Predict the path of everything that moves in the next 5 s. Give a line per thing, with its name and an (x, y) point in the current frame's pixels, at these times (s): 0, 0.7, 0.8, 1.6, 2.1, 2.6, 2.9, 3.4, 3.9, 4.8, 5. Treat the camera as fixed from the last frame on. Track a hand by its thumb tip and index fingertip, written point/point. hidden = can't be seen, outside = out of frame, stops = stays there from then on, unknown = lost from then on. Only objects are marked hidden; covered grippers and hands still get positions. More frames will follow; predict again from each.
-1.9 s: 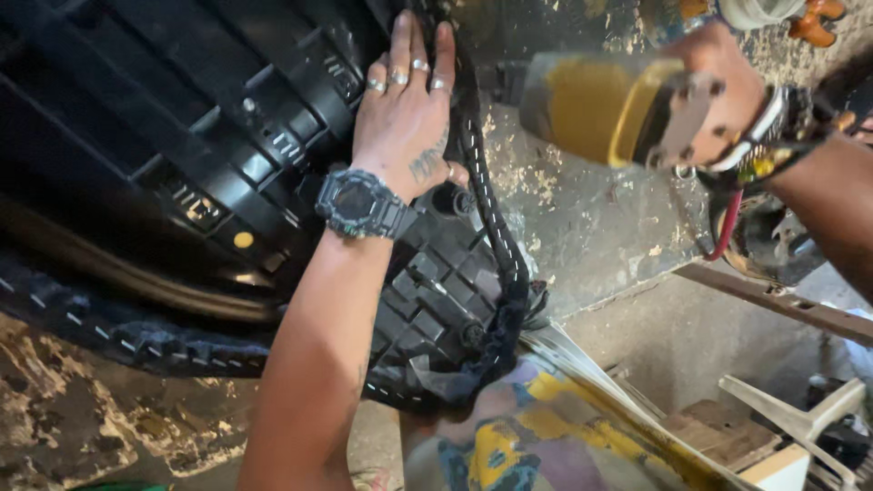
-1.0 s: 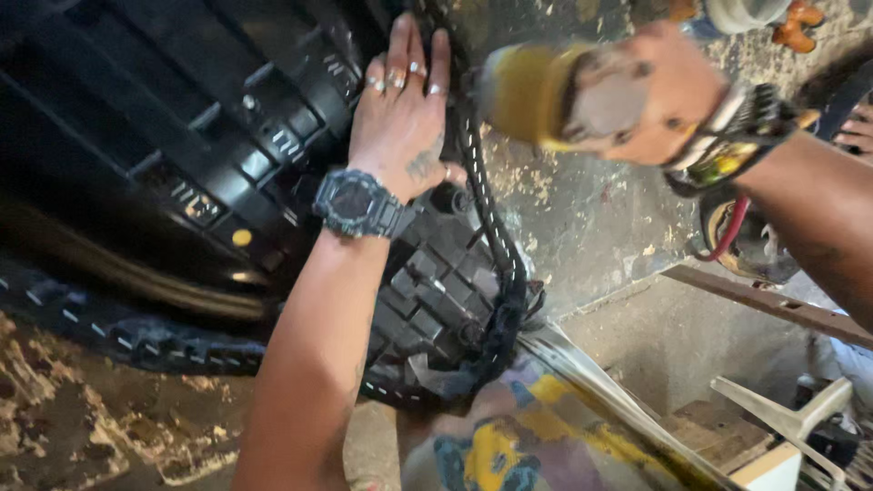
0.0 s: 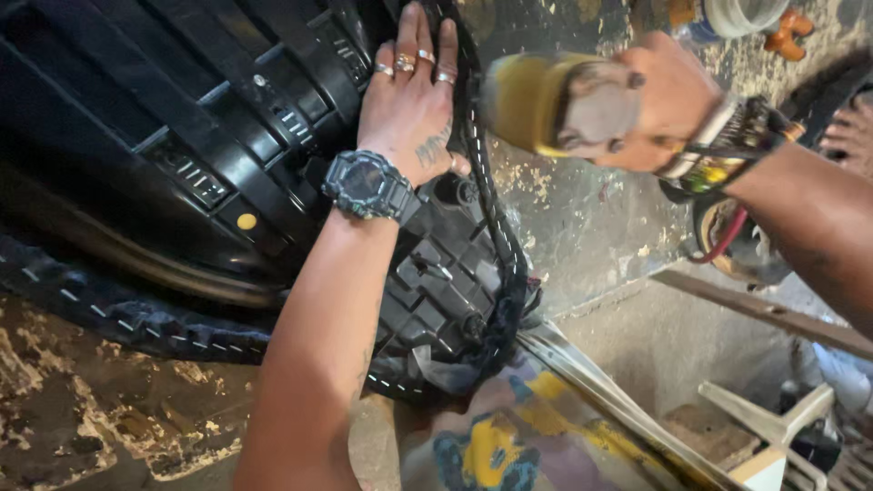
black motorcycle seat: (207, 106) (205, 110) (197, 98) (128, 26) (130, 33) (155, 31) (158, 51) (158, 51) (187, 54) (180, 43) (214, 101)
yellow pneumatic staple gun: (566, 104) (538, 125) (539, 126) (609, 220) (612, 226) (610, 226) (604, 226) (623, 195) (624, 130) (598, 154) (599, 179)
left hand: (465, 172)/(441, 20) (459, 172)/(434, 17) (456, 172)/(428, 14) (422, 105)/(405, 86) (418, 85)/(396, 79) (428, 81)/(415, 94) (679, 325)/(662, 315) (400, 84)/(396, 1) (500, 13)/outside (471, 26)/(473, 1) (395, 84)/(401, 17)
right hand: (569, 136)/(587, 102) (552, 151)/(584, 116) (547, 153)/(587, 122) (563, 245)/(595, 193) (560, 247)/(591, 193) (562, 248)/(591, 194) (558, 248)/(586, 195) (622, 232)/(618, 193) (639, 163)/(632, 123) (595, 182)/(601, 152) (597, 208)/(616, 174)

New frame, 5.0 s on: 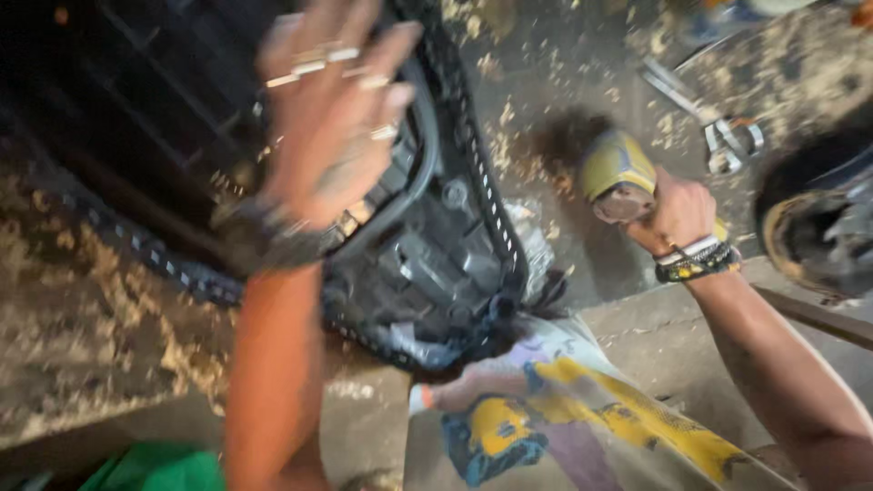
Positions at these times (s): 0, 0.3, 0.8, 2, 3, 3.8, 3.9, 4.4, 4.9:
black motorcycle seat: (218, 109) (218, 109) (273, 168) outside outside outside outside (322, 22) (339, 56)
yellow pneumatic staple gun: (621, 180) (631, 215) (644, 219) stops
left hand: (389, 97)/(394, 41) (54, 247)/outside (214, 292)/(190, 284) outside/(160, 478) unknown
right hand: (620, 209)/(640, 175) (592, 262)/(625, 214) (547, 252)/(515, 255) (314, 413)/(349, 324) unknown

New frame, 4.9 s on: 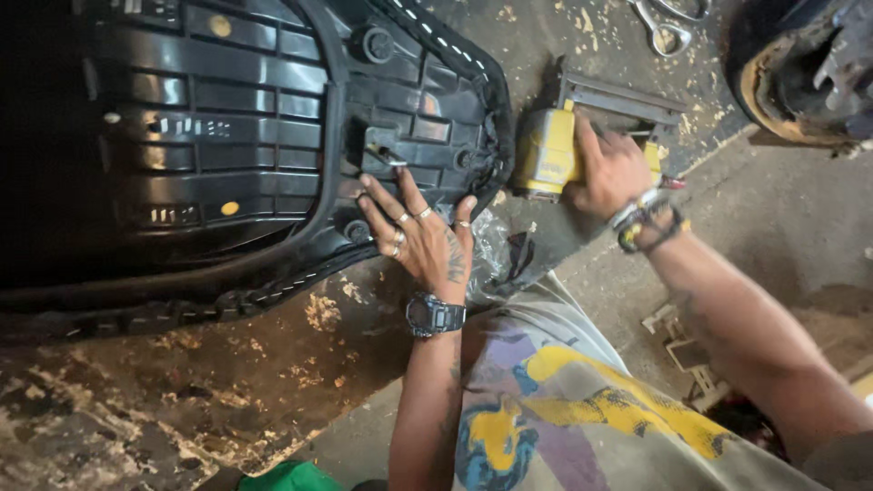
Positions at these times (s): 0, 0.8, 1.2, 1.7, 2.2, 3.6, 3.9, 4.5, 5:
black motorcycle seat: (143, 130) (187, 148) (183, 146) (177, 147) (176, 144) (180, 164) (183, 168) stops
yellow pneumatic staple gun: (593, 143) (558, 263) (544, 263) (549, 283) (530, 277) (519, 319) (516, 323) (499, 329) (527, 351)
left hand: (475, 192)/(397, 166) (473, 200)/(413, 183) (473, 202)/(414, 183) (472, 202)/(412, 184) (475, 234)/(405, 189) (447, 230)/(401, 202) (443, 231)/(398, 204) (438, 240)/(397, 212) (432, 243)/(392, 213)
right hand: (562, 185)/(574, 87) (550, 300)/(540, 280) (539, 299)/(538, 288) (535, 306)/(528, 297) (517, 311)/(527, 299) (510, 347)/(515, 328) (489, 352)/(502, 339) (496, 365)/(507, 345) (491, 379)/(498, 359)

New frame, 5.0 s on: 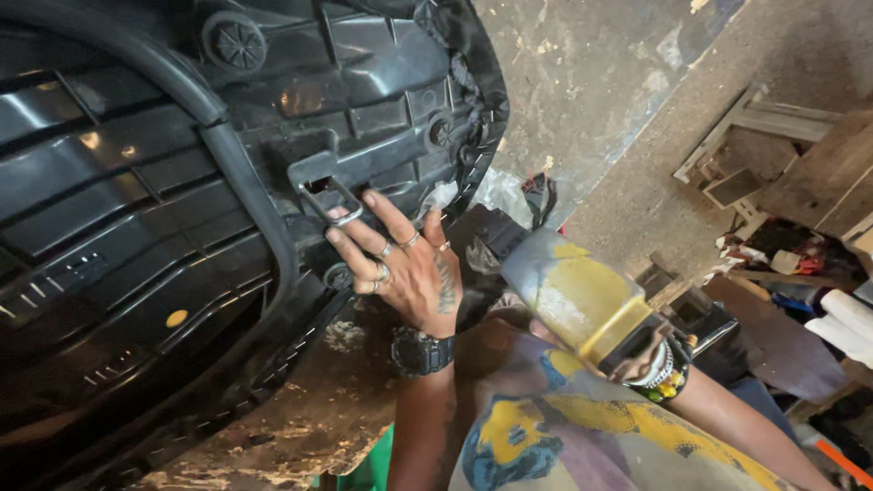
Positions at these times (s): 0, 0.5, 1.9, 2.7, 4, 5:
black motorcycle seat: (109, 252) (110, 250) outside outside (134, 219) (148, 212)
yellow pneumatic staple gun: (573, 297) (544, 308) (656, 86) (670, 37) outside outside
left hand: (430, 208)/(371, 193) (433, 219)/(372, 204) (426, 240)/(441, 226) (509, 86)/(469, 98) (484, 50)/(478, 80) (489, 46)/(493, 81)
right hand: (541, 335)/(542, 310) (520, 336)/(519, 316) (623, 136)/(626, 109) (630, 110)/(608, 66) (714, 17)/outside outside

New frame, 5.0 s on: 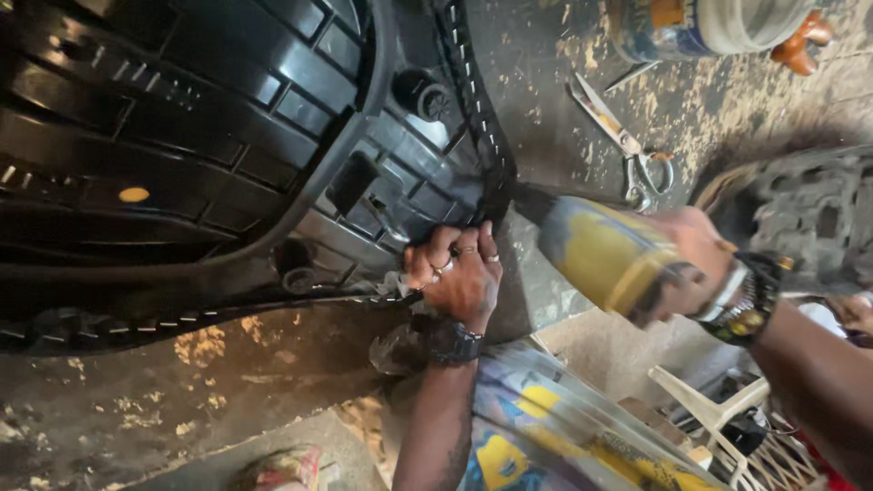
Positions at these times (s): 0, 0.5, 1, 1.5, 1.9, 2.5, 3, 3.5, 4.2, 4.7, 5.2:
black motorcycle seat: (130, 95) (145, 112) (154, 101) (175, 111) (183, 111) (175, 119) (177, 118) (182, 115) (188, 123) (169, 117) (174, 119)
yellow pneumatic staple gun: (611, 256) (608, 248) (599, 249) (586, 271) (562, 265) (554, 288) (568, 305) (538, 293) (566, 319) (531, 302) (536, 327)
left hand: (486, 219)/(474, 239) (486, 222)/(475, 241) (478, 221)/(468, 238) (479, 226)/(469, 241) (472, 224)/(462, 242) (470, 226)/(460, 243) (465, 223)/(456, 241) (462, 226)/(453, 237) (460, 240)/(449, 244) stops
right hand: (612, 282)/(594, 229) (613, 265)/(598, 187) (591, 276)/(583, 215) (588, 321)/(574, 237) (565, 297)/(549, 239) (557, 324)/(542, 268) (567, 335)/(556, 275) (540, 324)/(530, 281) (556, 351)/(552, 300) (531, 342)/(520, 301) (528, 364)/(521, 315)

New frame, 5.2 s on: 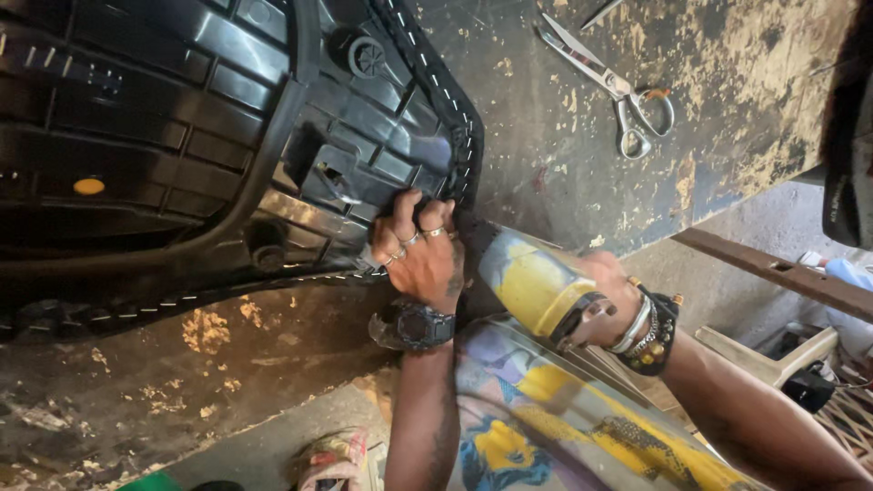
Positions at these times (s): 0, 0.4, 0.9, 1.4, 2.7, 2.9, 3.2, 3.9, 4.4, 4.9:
black motorcycle seat: (98, 95) (94, 101) (103, 103) (71, 54) outside stops
yellow pneumatic staple gun: (539, 284) (525, 272) (549, 309) (544, 339) (624, 240) (636, 246) (677, 260) (749, 275) (693, 290) (571, 285)
left hand: (446, 199)/(436, 208) (389, 284)/(365, 250) (442, 236)/(413, 212) (431, 250)/(411, 217) (558, 370)/(539, 272) (560, 385)/(511, 295) (586, 447)/(534, 352) outside/(688, 452) outside/(673, 399) (450, 238)/(383, 192)
right hand: (534, 322)/(522, 273) (529, 307)/(521, 264) (543, 337)/(537, 320) (538, 377)/(532, 340) (731, 175)/(653, 123) (752, 184)/(693, 148) (759, 191)/(707, 132) (743, 218)/(710, 220) (750, 232)/(683, 219) (566, 311)/(563, 278)

